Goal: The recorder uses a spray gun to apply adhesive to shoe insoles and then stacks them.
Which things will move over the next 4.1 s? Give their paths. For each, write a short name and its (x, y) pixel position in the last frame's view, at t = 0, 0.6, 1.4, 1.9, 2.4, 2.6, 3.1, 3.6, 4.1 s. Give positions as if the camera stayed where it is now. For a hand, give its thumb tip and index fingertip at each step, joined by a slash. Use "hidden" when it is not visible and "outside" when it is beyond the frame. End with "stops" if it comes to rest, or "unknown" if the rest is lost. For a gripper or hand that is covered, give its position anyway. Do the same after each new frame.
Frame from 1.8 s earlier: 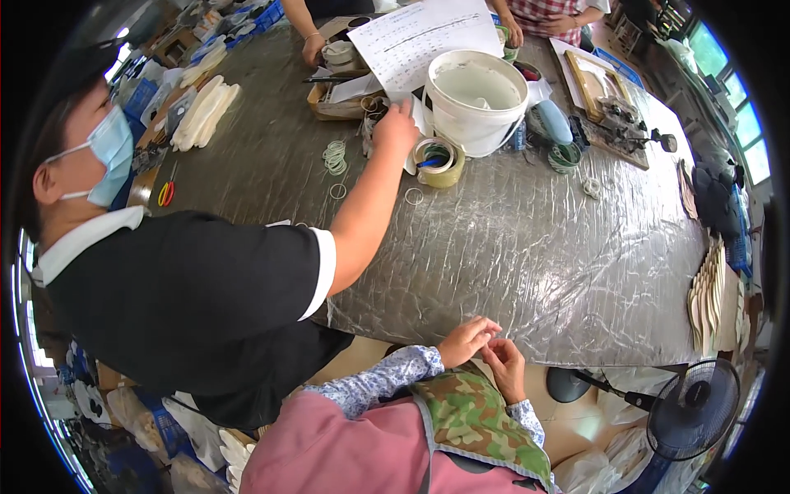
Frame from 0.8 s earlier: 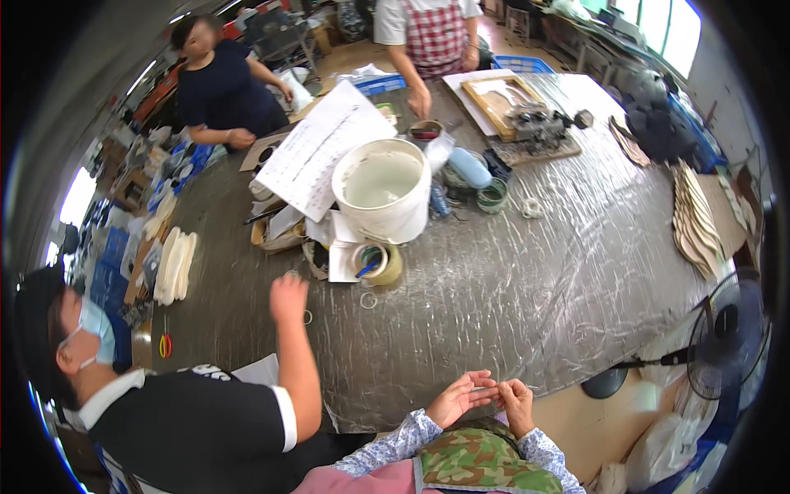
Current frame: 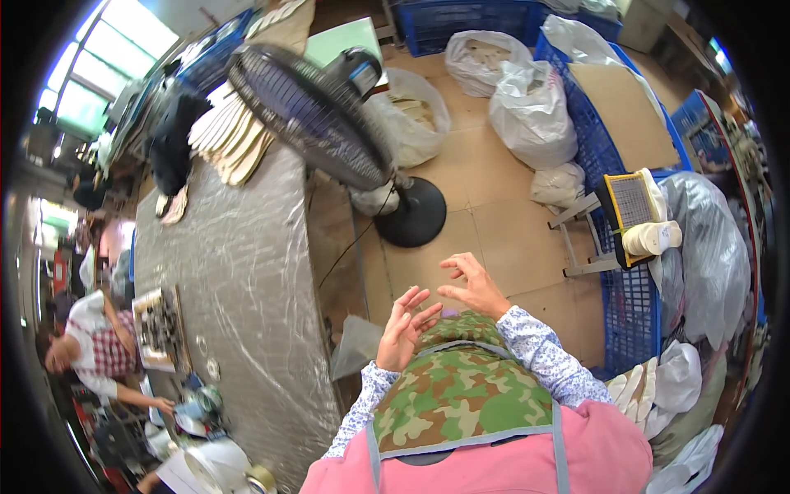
left hand: (409, 315)/(416, 288) (428, 188)/(439, 181) (427, 28)/(430, 33) (385, 1)/(386, 3) outside outside outside outside outside
right hand: (441, 283)/(444, 273) (452, 164)/(458, 165) (444, 44)/(445, 48) outside/(427, 1) outside outside outside outside outside

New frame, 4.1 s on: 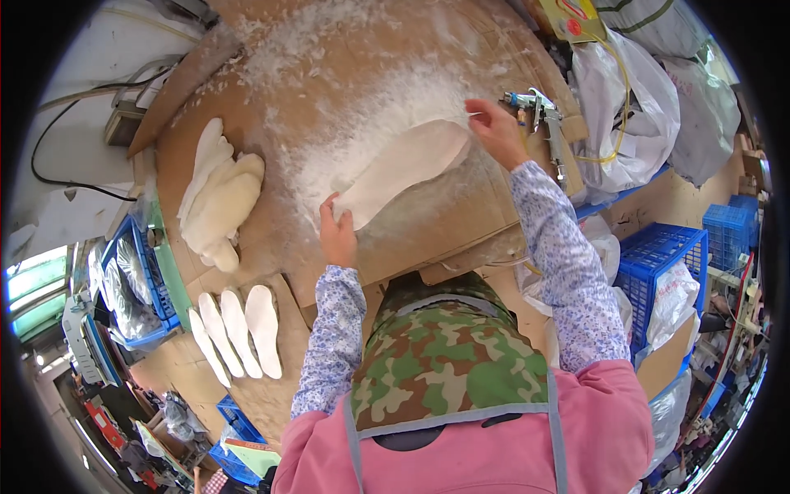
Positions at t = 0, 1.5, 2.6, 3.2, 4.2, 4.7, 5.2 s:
metal spray gun with blue nozzle: (543, 116) (561, 170) (485, 175) (424, 217) (439, 206) (482, 168) (508, 160)
left hand: (345, 213)/(335, 196) (434, 171)/(452, 144) (407, 221)/(417, 187) (366, 257)/(361, 225) (365, 257)/(361, 228) (358, 251)/(360, 229) (350, 234)/(334, 216)
right hand: (469, 123)/(465, 108) (546, 217)/(545, 191) (482, 216)/(480, 201) (435, 252)/(432, 235) (445, 241)/(443, 228) (477, 207)/(477, 192) (500, 200)/(502, 188)

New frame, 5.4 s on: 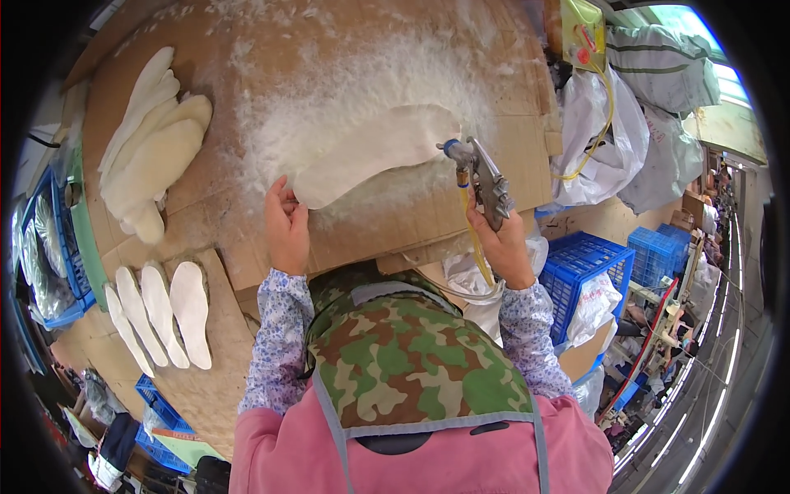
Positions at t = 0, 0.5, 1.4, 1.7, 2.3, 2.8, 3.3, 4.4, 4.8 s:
metal spray gun with blue nozzle: (481, 177) (453, 199) (572, 173) (531, 153) (461, 186) (446, 206) (463, 202) (518, 219) (524, 213)
white shoe insole: (375, 148) (374, 146) (333, 179) (234, 331) (257, 323) (249, 338) (242, 334) (227, 348) (227, 348)
white shoe insole: hidden hidden hidden hidden hidden hidden hidden (146, 125) (130, 106)
left hand: (301, 205)/(284, 178) (300, 199)/(290, 176) (278, 257)/(275, 198) (227, 379)/(204, 346) (240, 374)/(225, 366) (254, 389)/(252, 384) (288, 316)/(291, 296) (120, 190)/(115, 187) (103, 120)/(99, 109)
right hand: (472, 211)/(475, 198) (450, 236)/(454, 223) (552, 194)/(547, 171) (514, 188)/(507, 159) (449, 228)/(443, 191) (434, 249)/(430, 210) (445, 246)/(445, 208) (493, 251)/(503, 222) (501, 243)/(513, 214)

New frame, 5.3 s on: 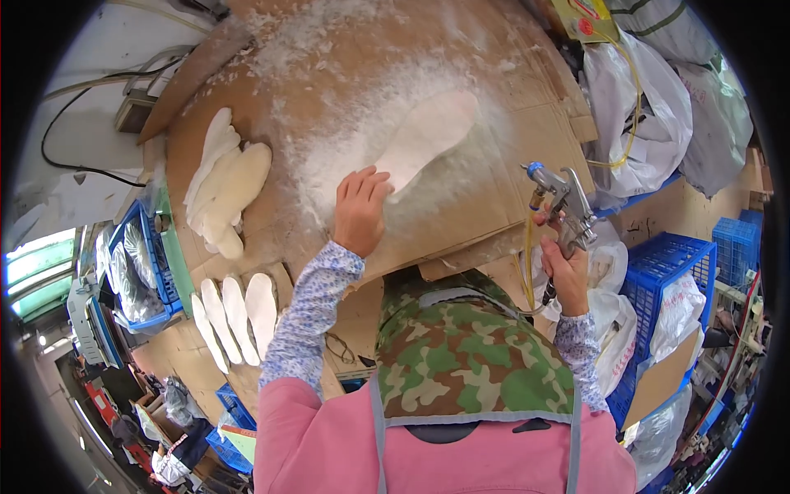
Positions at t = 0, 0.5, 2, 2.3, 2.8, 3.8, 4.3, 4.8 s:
metal spray gun with blue nozzle: (563, 206) (488, 169) (486, 150) (443, 191) (437, 200) (532, 120) (564, 121) (452, 168)
white shoe insole: (422, 138) (422, 140) (410, 151) (411, 151) (411, 151) (421, 148) (343, 231) (195, 411)
left hand: (376, 198)/(391, 184) (413, 197)/(421, 167) (403, 236)/(400, 201) (401, 242)/(399, 209) (401, 241)/(401, 210) (384, 208)/(369, 190) (307, 275)/(290, 231) (199, 435)/(183, 416)
right hand: (546, 238)/(551, 211) (487, 211)/(478, 193) (486, 186)/(487, 174) (455, 223)/(457, 209) (449, 235)/(449, 216) (525, 159)/(524, 148) (552, 166)/(544, 142) (457, 212)/(451, 190)

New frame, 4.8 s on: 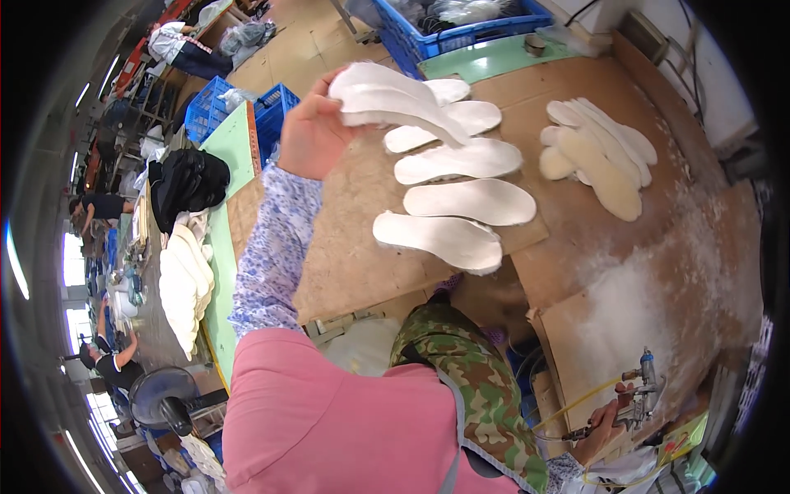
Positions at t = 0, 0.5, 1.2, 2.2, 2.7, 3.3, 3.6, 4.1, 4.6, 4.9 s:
metal spray gun with blue nozzle: (642, 395) (631, 369) (630, 372) (604, 456) (600, 458) (626, 402) (635, 400) (648, 422) (619, 448) (618, 451)
white shoe insole: (395, 101) (329, 123) (345, 140) stops
cream shoe insole: (601, 173) (601, 173) (601, 173) (643, 185) (649, 359) (624, 344) (613, 342) (617, 343) (624, 339) (666, 355)
left hand: (335, 100)/(356, 68) (275, 120)/(290, 98) (283, 150)/(272, 145) (635, 147)/(647, 143) (631, 357)/(643, 364) (587, 348)/(607, 352) (589, 360)/(612, 358) (581, 342)/(597, 329) (609, 321)/(612, 306) (678, 357)/(689, 346)
right hand: (616, 401)/(624, 391) (601, 374)/(619, 360) (593, 378)/(612, 364) (584, 453)/(598, 447) (581, 459)/(598, 453) (606, 416)/(613, 405) (618, 412)/(623, 406) (630, 425)/(635, 415) (604, 446)/(612, 439) (603, 450)/(611, 441)

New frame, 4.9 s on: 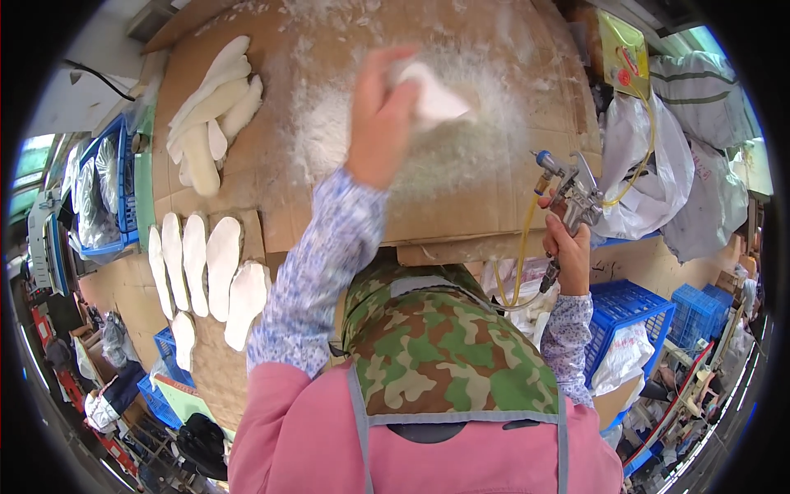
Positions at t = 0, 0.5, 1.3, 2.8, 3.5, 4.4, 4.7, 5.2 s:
metal spray gun with blue nozzle: (571, 191) (588, 215) (565, 223) (492, 192) (507, 175) (407, 255) (422, 236) (461, 197)
cream shoe insole: (430, 96) (434, 148) (413, 202) (417, 164) (409, 173) (412, 172) (412, 173) (403, 178)
left hand: (414, 91)/(413, 60) (379, 145)/(396, 119) (398, 184)/(406, 169) (390, 217)/(386, 177) (352, 237)/(345, 205) (357, 233)/(342, 218) stops
right hand: (552, 217)/(552, 196) (564, 240)/(568, 218) (540, 251)/(543, 230) (492, 229)/(494, 214) (503, 210)/(505, 195) (425, 283)/(418, 260) (435, 266)/(432, 245) (467, 230)/(471, 215)

